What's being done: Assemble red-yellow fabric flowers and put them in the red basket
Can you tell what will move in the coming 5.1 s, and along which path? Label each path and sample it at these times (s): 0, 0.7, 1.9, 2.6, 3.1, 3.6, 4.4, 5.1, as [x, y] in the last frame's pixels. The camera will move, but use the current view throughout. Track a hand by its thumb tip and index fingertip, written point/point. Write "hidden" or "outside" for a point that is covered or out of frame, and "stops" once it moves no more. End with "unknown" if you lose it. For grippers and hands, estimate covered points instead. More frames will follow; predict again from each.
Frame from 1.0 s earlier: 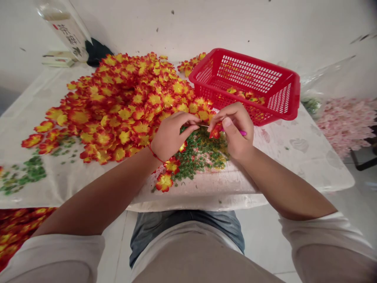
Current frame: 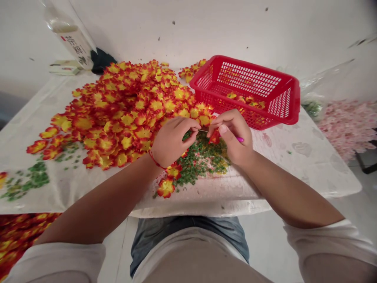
pink-handled tweezers: [239, 139] [240, 139] [233, 136] [221, 127] [209, 126] [213, 124] [213, 124] [213, 131]
red-yellow fabric flower: [214, 137] [215, 136] [209, 134] [204, 131] [201, 126] [201, 125] [201, 124] [203, 130]
right hand: [220, 127]/[213, 126] [219, 128]/[213, 126] [214, 127]/[210, 123] [206, 125]/[215, 130] [212, 125]/[213, 127] [211, 125]/[212, 125] [207, 125]/[211, 124] [206, 128]/[210, 133]

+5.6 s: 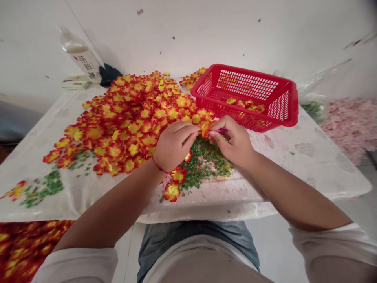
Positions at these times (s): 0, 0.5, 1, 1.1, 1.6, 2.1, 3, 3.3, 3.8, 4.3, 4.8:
pink-handled tweezers: [214, 132] [217, 132] [216, 133] [217, 131] [270, 88] [249, 122] [234, 134] [231, 132] [227, 129] stops
red-yellow fabric flower: [205, 130] [205, 132] [205, 135] [205, 134] [252, 94] hidden hidden hidden hidden hidden hidden
left hand: [197, 132]/[202, 132] [207, 136]/[202, 129] [208, 139]/[204, 134] [208, 138]/[205, 131] [185, 123]/[190, 116] [193, 137]/[195, 139] [201, 130]/[198, 132] [202, 134]/[201, 136] [197, 134]/[198, 128] [198, 141]/[203, 140] [199, 139]/[203, 137]
right hand: [206, 135]/[211, 136] [207, 134]/[212, 133] [205, 136]/[207, 136] [205, 135]/[208, 135] [264, 88]/[260, 90] [239, 108]/[238, 107] [215, 136]/[223, 133] [211, 138]/[218, 135] [210, 130]/[216, 130] [223, 115]/[218, 128] [223, 118]/[218, 130]

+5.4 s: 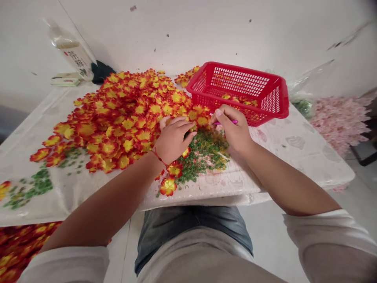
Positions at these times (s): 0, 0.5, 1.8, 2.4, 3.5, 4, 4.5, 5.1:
pink-handled tweezers: [220, 123] [221, 123] [209, 128] [223, 120] [221, 128] [216, 128] [216, 128] [233, 125]
red-yellow fabric flower: hidden hidden [199, 126] [214, 121] [213, 130] [208, 128] [208, 129] [215, 125]
left hand: [194, 133]/[198, 127] [193, 130]/[197, 125] [193, 129]/[190, 119] [196, 135]/[201, 129] [189, 125]/[194, 123] [193, 127]/[195, 122] [187, 127]/[194, 122] [189, 135]/[196, 126]
right hand: [215, 110]/[213, 124] [216, 110]/[214, 124] [209, 120]/[205, 123] [229, 106]/[216, 112] [221, 116]/[213, 122] [214, 119]/[207, 121] [215, 116]/[204, 119] [220, 111]/[215, 117]

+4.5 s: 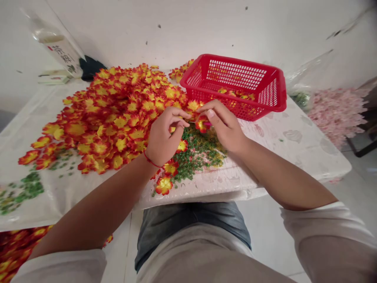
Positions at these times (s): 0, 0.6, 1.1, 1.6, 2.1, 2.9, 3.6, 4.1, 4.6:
pink-handled tweezers: [210, 124] [228, 121] [228, 122] [227, 124] [228, 125] [220, 122] [217, 123] [222, 125] [219, 126]
red-yellow fabric flower: [202, 125] [209, 121] [207, 123] [206, 126] [206, 128] [210, 125] [209, 127] [204, 131] [198, 129]
left hand: [181, 124]/[188, 119] [184, 132]/[191, 122] [186, 129]/[188, 130] [185, 125]/[188, 124] [195, 129]/[187, 124] [197, 131]/[187, 120] [197, 130]/[191, 117] [197, 134]/[193, 125] [191, 131]/[189, 125]
right hand: [208, 112]/[198, 115] [213, 106]/[210, 113] [212, 109]/[209, 114] [210, 109]/[207, 117] [210, 111]/[207, 119] [218, 105]/[212, 116] [216, 106]/[211, 114] [210, 115]/[210, 116] [199, 125]/[205, 121]

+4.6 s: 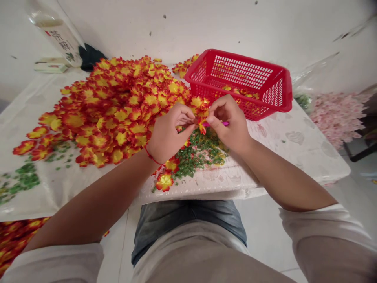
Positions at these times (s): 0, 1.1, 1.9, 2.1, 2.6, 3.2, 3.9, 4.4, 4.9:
pink-handled tweezers: [224, 123] [214, 117] [214, 115] [215, 116] [212, 119] [217, 114] [267, 74] [249, 90] [226, 98]
red-yellow fabric flower: [202, 126] [197, 120] [198, 119] [199, 120] [199, 124] [203, 116] [248, 80] hidden hidden
left hand: [195, 128]/[193, 121] [189, 120]/[185, 117] [190, 121]/[181, 123] [189, 121]/[180, 124] [191, 124]/[183, 127] [198, 120]/[191, 110] [185, 111]/[184, 102] [187, 121]/[192, 122] [194, 133]/[195, 135]
right hand: [204, 121]/[210, 117] [202, 118]/[208, 120] [203, 117]/[209, 119] [204, 118]/[210, 120] [203, 121]/[208, 123] [213, 110]/[216, 114] [261, 71]/[253, 75] [233, 92]/[235, 96] [213, 103]/[215, 108]

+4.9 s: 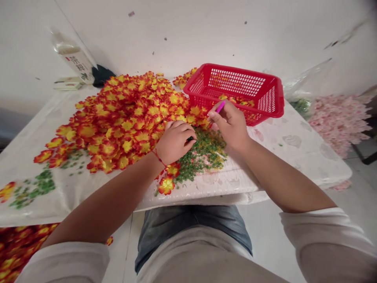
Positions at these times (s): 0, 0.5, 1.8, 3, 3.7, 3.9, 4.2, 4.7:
pink-handled tweezers: [220, 108] [216, 111] [220, 118] [215, 122] [224, 125] [225, 126] [225, 127] [224, 129]
left hand: [194, 139]/[195, 141] [188, 130]/[189, 131] [194, 134]/[191, 129] [193, 131]/[188, 130] [187, 129]/[191, 129] [188, 131]/[189, 128] [189, 132]/[190, 130] [190, 133]/[193, 133]
right hand: [208, 112]/[211, 116] [206, 117]/[210, 120] [201, 127]/[208, 123] [199, 124]/[204, 125] [208, 115]/[212, 114] [212, 116]/[213, 115] [209, 118]/[211, 118] [203, 122]/[205, 123]

